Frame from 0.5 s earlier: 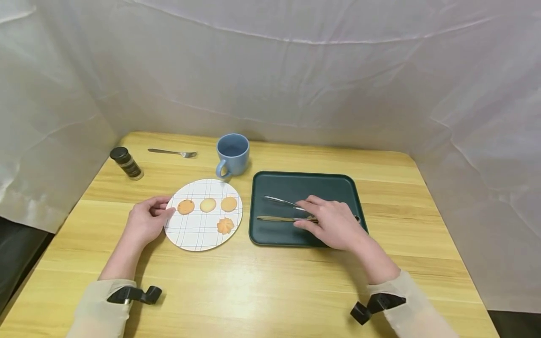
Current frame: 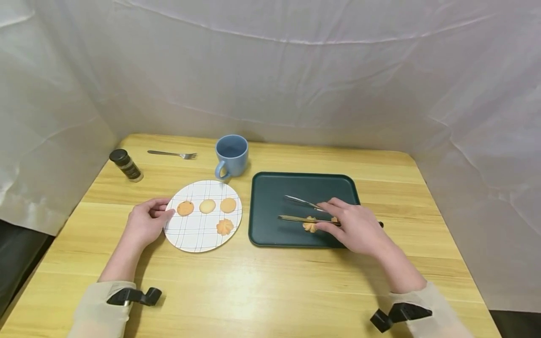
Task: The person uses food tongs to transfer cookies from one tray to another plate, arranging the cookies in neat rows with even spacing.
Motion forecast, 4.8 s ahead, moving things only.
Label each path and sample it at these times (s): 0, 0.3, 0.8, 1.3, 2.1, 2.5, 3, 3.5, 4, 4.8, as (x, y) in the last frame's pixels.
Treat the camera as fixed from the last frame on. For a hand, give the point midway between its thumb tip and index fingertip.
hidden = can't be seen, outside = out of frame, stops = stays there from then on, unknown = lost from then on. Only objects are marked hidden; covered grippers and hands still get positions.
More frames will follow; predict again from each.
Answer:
metal food tongs: (320, 214) (332, 216) (342, 225) (342, 225) (339, 223) (331, 218) (316, 215) (296, 212) (272, 213) (239, 219)
flower-shaped cookie: (310, 224) (310, 224) (310, 224) (310, 223) (307, 218) (298, 213) (282, 211) (260, 211) (238, 215) (207, 224)
right hand: (318, 216) (330, 219) (341, 226) (343, 227) (341, 226) (333, 221) (317, 219) (296, 216) (273, 217) (240, 222)

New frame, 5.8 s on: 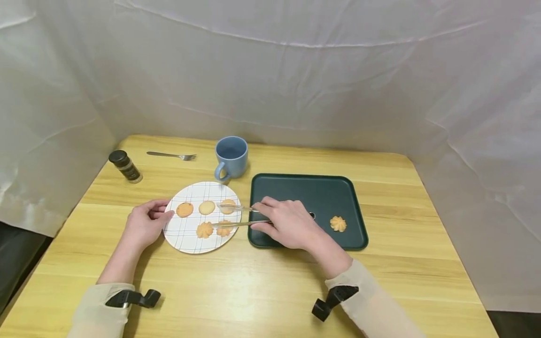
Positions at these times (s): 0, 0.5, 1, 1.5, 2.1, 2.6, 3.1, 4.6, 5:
metal food tongs: (252, 216) (288, 214) (331, 213) (357, 222) (368, 231) (369, 231) (359, 225) (293, 213) (271, 216)
flower-shaped cookie: (338, 223) (338, 223) (338, 223) (338, 223) (338, 222) (336, 219) (326, 213) (257, 210) (237, 215)
right hand: (253, 218) (290, 215) (331, 215) (358, 224) (369, 233) (371, 234) (361, 227) (293, 217) (272, 219)

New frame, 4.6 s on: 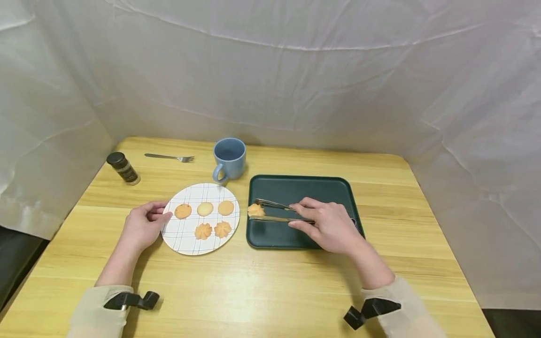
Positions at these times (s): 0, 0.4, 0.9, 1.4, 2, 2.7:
metal food tongs: (291, 214) (269, 217) (249, 217) (229, 220) (214, 225) (216, 222)
flower-shaped cookie: (255, 211) (236, 216) (216, 219) (195, 224) (181, 231) (182, 232)
right hand: (291, 218) (270, 220) (251, 220) (229, 222) (217, 230) (215, 224)

